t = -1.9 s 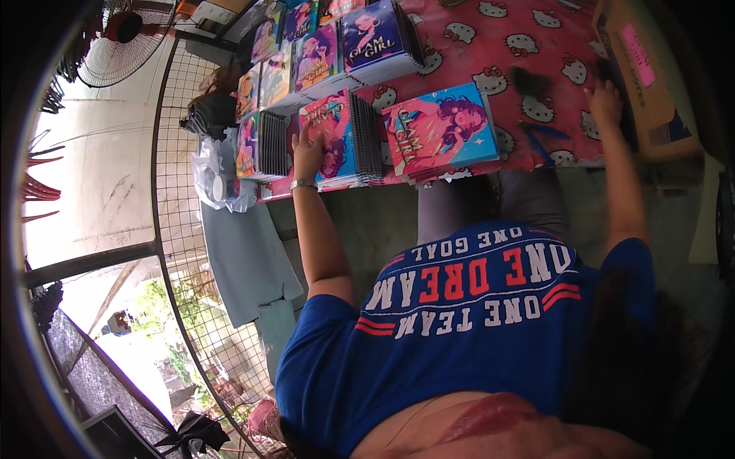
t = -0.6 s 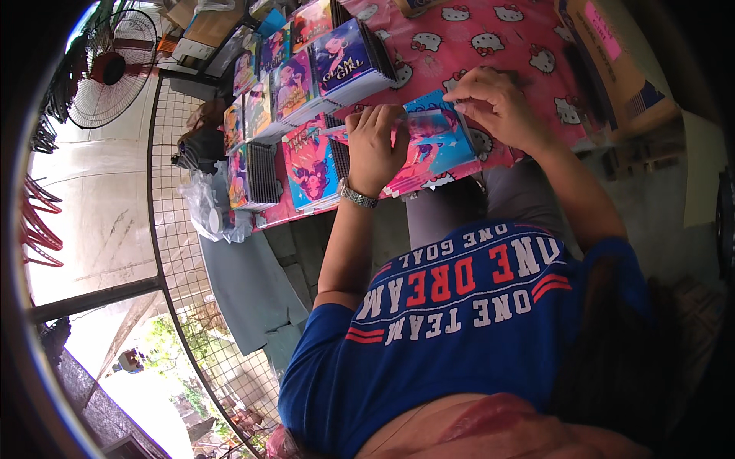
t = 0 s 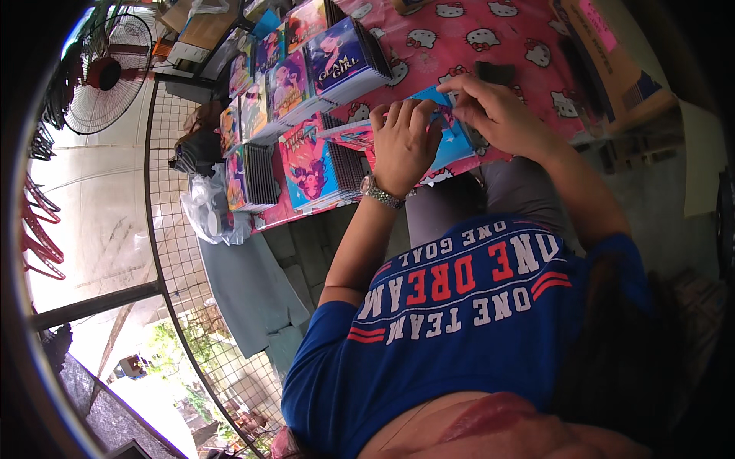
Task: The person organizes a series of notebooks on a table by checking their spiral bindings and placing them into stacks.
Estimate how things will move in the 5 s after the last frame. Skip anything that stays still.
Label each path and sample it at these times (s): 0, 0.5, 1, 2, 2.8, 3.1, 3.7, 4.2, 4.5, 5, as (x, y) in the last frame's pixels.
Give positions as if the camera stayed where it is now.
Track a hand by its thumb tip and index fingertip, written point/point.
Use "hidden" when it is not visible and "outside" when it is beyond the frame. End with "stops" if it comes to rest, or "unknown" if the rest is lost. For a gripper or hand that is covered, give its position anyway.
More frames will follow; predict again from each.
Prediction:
pink and blue Glam Girl notebook: (388, 130) (385, 130) (401, 134) (403, 129) (419, 135) (426, 138) (425, 122) (416, 90) (420, 87) (307, 125)
blue-handled pliers: (509, 128) (509, 128) (509, 128) (509, 128) (509, 128) (509, 128) (509, 128) (488, 133) (402, 134) (489, 105)
dark olive rubber pad: (495, 73) (487, 71) (455, 115) (439, 102) (435, 100) (405, 109) (459, 63) (493, 73) stops
black spiral coil: (469, 112) (484, 129) (498, 137) (464, 129) (454, 129) (439, 126) (415, 103) (396, 71) (401, 72) (343, 117)
left hand: (434, 120)/(430, 101) (431, 132)/(427, 116) (437, 143)/(422, 122) (418, 135)/(392, 115) (411, 132)/(385, 116) (398, 131)/(377, 117) (383, 121)/(369, 116) (370, 118)/(364, 110) (376, 124)/(369, 111) (280, 169)/(280, 164)
right hand: (457, 111)/(445, 94) (474, 74)/(488, 64) (469, 118)/(445, 113) (450, 111)/(418, 103) (442, 110)/(403, 109) (419, 109)/(394, 103) (460, 78)/(456, 61) (486, 144)/(486, 111) (413, 148)/(402, 112) (480, 117)/(481, 93)

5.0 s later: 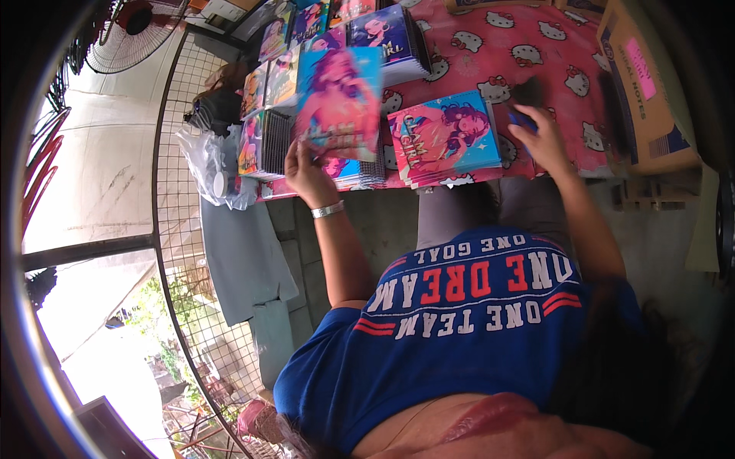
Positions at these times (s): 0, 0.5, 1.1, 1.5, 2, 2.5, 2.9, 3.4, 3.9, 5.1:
pink and blue Glam Girl notebook: (339, 103) (326, 141) stops
pink and blue Glam Girl notebook: (443, 134) (443, 134) (452, 136) (445, 107) (450, 113) (451, 113) (454, 116) (467, 132) (493, 151) (493, 150)
blue-handled pliers: (523, 122) (536, 143) stops
dark olive rubber pad: (528, 91) (528, 91) (528, 91) (528, 91) (528, 91) (528, 91) (528, 91) (494, 91) (514, 121) (471, 114)
black spiral coil: (380, 103) (352, 137) stops
black spiral coil: hidden (601, 86) (549, 71) (515, 101) (501, 108) (505, 119) (497, 137) (516, 147) (497, 146) (481, 137)
left hand: (304, 143)/(304, 138) (305, 172)/(302, 173) (431, 105)/(430, 92) (423, 94)/(423, 82) (451, 116)/(441, 105) (463, 118)/(461, 98) (455, 128)/(456, 115) (466, 140)/(453, 127) (473, 145)/(460, 128) (447, 134)/(430, 112)
right hand: (512, 131)/(517, 108) (589, 93)/(595, 90) (533, 61)/(528, 52) (506, 103)/(497, 87) (490, 112)/(480, 98) (489, 116)/(485, 98) (493, 92)/(496, 75) (505, 105)/(479, 89) (507, 133)/(480, 120) (468, 121)/(448, 113)

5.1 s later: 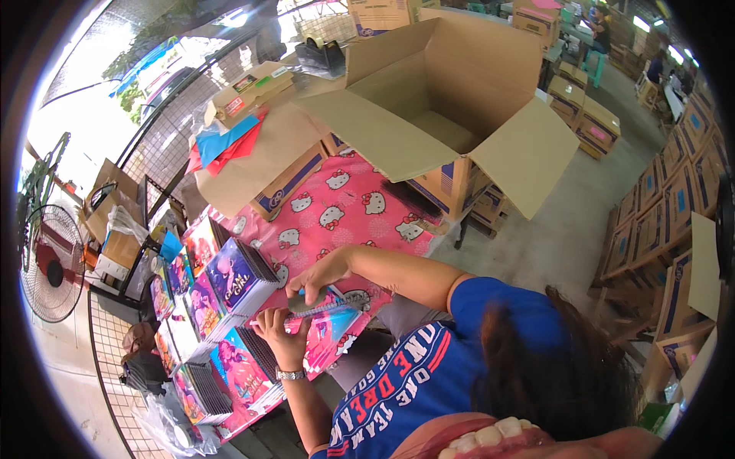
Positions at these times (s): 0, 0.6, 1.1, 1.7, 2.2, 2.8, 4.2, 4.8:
pink and blue Glam Girl notebook: (301, 320) (299, 327) (300, 328) (301, 315) (288, 301) (287, 307) (238, 374) (238, 370)
pink and blue Glam Girl notebook: (326, 330) (326, 330) (326, 330) (326, 330) (326, 330) (326, 330) (326, 330) (317, 317)
blue-handled pliers: (369, 277) (369, 277) (369, 277) (369, 277) (375, 278) (289, 337) (373, 278) (373, 278)
dark olive rubber pad: (303, 301) (295, 301) (278, 311) (304, 248) (340, 241) stops
black spiral coil: (327, 306) (323, 315) (309, 317) (305, 296) (291, 284) (293, 274) (254, 360) (254, 360)
black spiral coil: hidden hidden hidden hidden hidden hidden (392, 178) (342, 245)
left hand: (308, 321)/(287, 315) (305, 326)/(282, 322) (288, 331)/(269, 328) (284, 321)/(270, 321) (268, 329)/(272, 327) (285, 320)/(279, 314) (240, 373)/(226, 366) (300, 300)/(295, 293)
right hand: (306, 306)/(296, 308) (304, 313)/(292, 312) (290, 314)/(279, 316) (307, 267)/(308, 256) (382, 286)/(374, 266) (316, 336)/(290, 308) (393, 193)/(393, 184) (333, 253)/(326, 248)

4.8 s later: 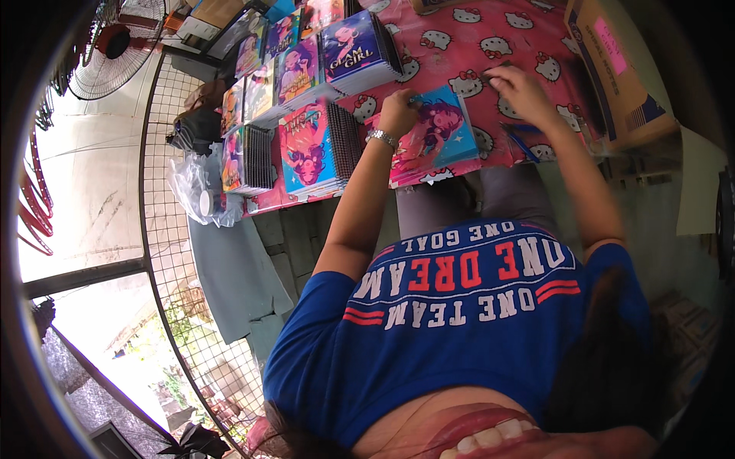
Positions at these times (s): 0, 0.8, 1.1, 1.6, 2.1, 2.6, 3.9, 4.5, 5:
pink and blue Glam Girl notebook: (430, 131) (398, 116) (395, 116) (389, 114) (407, 122) (402, 120) (417, 129) (430, 135) (435, 127)
dark olive rubber pad: (505, 73) (505, 73) (505, 73) (490, 77) (472, 101) (461, 108) (439, 94) (409, 97) (456, 68)
black spiral coil: (505, 80) (471, 103) (475, 109) (476, 125) (484, 137) (480, 141) (458, 125) (446, 123) (431, 105)
left hand: (418, 103)/(416, 93) (421, 109)/(413, 98) (439, 110)/(435, 92) (433, 126)/(430, 109) (442, 136)/(427, 119) (443, 136)/(423, 110) (421, 129)/(398, 109) (398, 125)/(385, 112) (394, 111)/(379, 101)
right hand: (492, 80)/(486, 71) (461, 106)/(449, 93) (460, 107)/(451, 90) (479, 82)/(488, 68) (484, 120)/(456, 110) (475, 120)/(446, 113) (439, 104)/(414, 102) (416, 99)/(396, 102) (455, 86)/(453, 72)

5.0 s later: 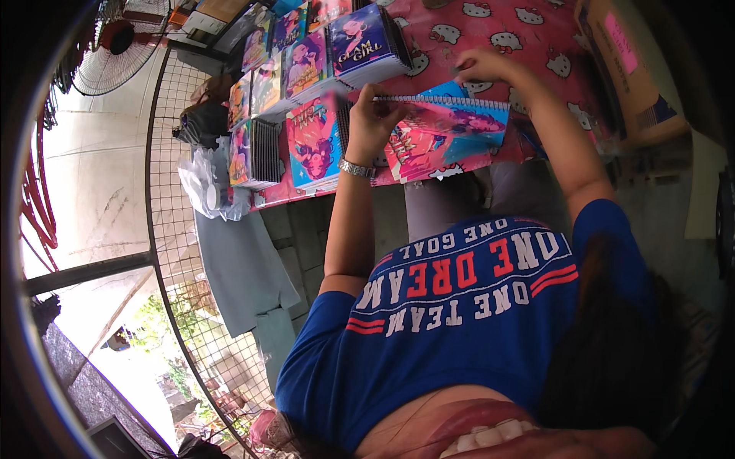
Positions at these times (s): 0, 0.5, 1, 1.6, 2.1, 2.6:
pink and blue Glam Girl notebook: (446, 123) (434, 83) (436, 83) (317, 131) (314, 140) (311, 141)
blue-handled pliers: (526, 138) (500, 137) (413, 124) (524, 124) (529, 135) (529, 135)
dark olive rubber pad: (467, 64) (506, 69) stops
black spiral coil: (442, 100) (423, 63) (422, 68) (350, 122) (339, 133) (336, 136)
left hand: (405, 105)/(390, 95) (388, 98)/(384, 99) (389, 111)/(385, 107) (288, 159)/(283, 154) (292, 172)/(289, 169) (429, 102)/(425, 90)
right hand: (466, 81)/(464, 67) (501, 147)/(505, 119) (417, 136)/(411, 107) (519, 129)/(523, 110) (580, 79)/(586, 70) (525, 47)/(521, 39)

